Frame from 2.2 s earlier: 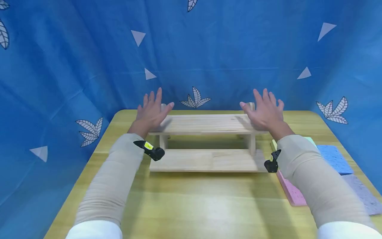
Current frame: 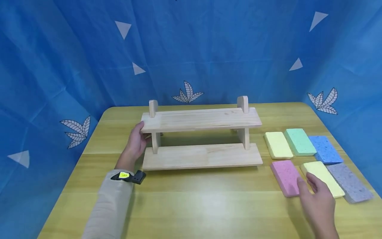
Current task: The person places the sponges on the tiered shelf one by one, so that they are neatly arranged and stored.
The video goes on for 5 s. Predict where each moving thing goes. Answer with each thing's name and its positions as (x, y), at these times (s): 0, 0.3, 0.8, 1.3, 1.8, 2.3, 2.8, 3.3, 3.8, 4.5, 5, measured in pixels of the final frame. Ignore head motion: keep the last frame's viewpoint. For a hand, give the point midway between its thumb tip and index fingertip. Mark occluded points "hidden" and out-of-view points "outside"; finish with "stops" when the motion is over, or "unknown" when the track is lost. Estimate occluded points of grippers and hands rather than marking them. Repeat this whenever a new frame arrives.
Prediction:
pink sponge: (287, 178) (287, 178) (288, 177) (288, 178) (288, 176) (290, 171) (286, 171) (286, 161) (274, 143) (233, 132) (217, 128)
right hand: (304, 174) (305, 179) (300, 182) (295, 184) (296, 182) (297, 177) (294, 176) (293, 168) (281, 149) (243, 136) (226, 130)

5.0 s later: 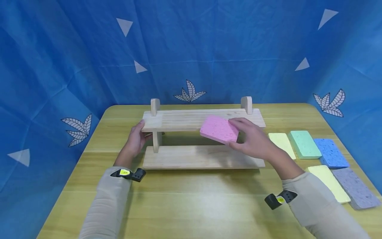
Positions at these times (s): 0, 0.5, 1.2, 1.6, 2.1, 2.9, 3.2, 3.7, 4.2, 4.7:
pink sponge: (219, 129) (207, 128) (196, 126) (188, 124) (175, 124) (161, 123) stops
right hand: (229, 131) (216, 128) (204, 126) (196, 124) (184, 124) (170, 122) (168, 122) (168, 121) (179, 116) (204, 116)

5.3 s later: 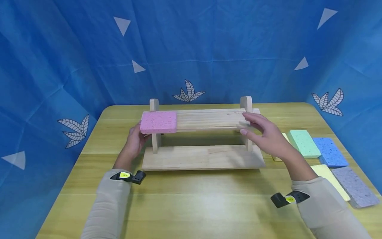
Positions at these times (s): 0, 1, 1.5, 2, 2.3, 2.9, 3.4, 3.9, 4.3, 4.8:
yellow sponge: (281, 146) (281, 146) (281, 146) (281, 146) (281, 146) (279, 146) (280, 146) (281, 144) (283, 139) (285, 131)
right hand: (242, 123) (284, 131) (294, 140) (292, 148) (288, 149) (283, 151) (283, 151) (286, 149) (289, 144) (291, 137)

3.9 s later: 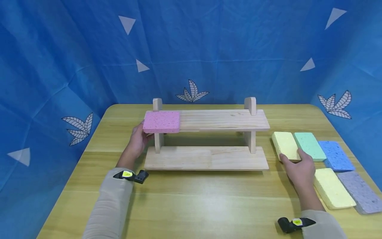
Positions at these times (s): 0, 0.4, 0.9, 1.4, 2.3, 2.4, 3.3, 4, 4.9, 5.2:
yellow sponge: (286, 146) (288, 141) (291, 133) (287, 126) (256, 121) (255, 121) (243, 122) (240, 122) (233, 122) (228, 122)
right hand: (291, 151) (294, 146) (296, 139) (293, 133) (264, 128) (262, 128) (251, 126) (247, 125) (242, 122) (236, 123)

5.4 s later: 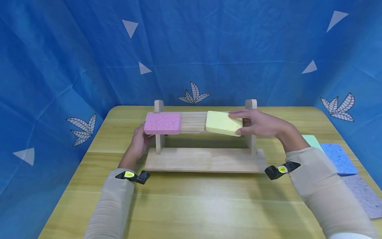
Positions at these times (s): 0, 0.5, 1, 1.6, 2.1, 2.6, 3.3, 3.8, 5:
yellow sponge: (224, 123) (213, 123) (203, 122) (197, 122) stops
right hand: (232, 124) (221, 123) (211, 122) (205, 121) (205, 121) (211, 116) (229, 118) (245, 121) (296, 151)

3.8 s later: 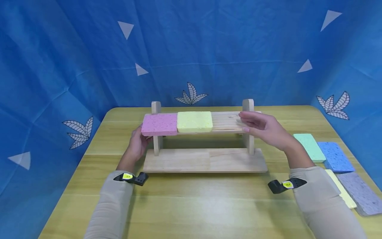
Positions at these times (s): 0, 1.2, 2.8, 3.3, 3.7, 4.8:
yellow sponge: (340, 189) (340, 189) (340, 189) (340, 189) (328, 189) (318, 180)
right hand: (242, 121) (293, 150) unknown

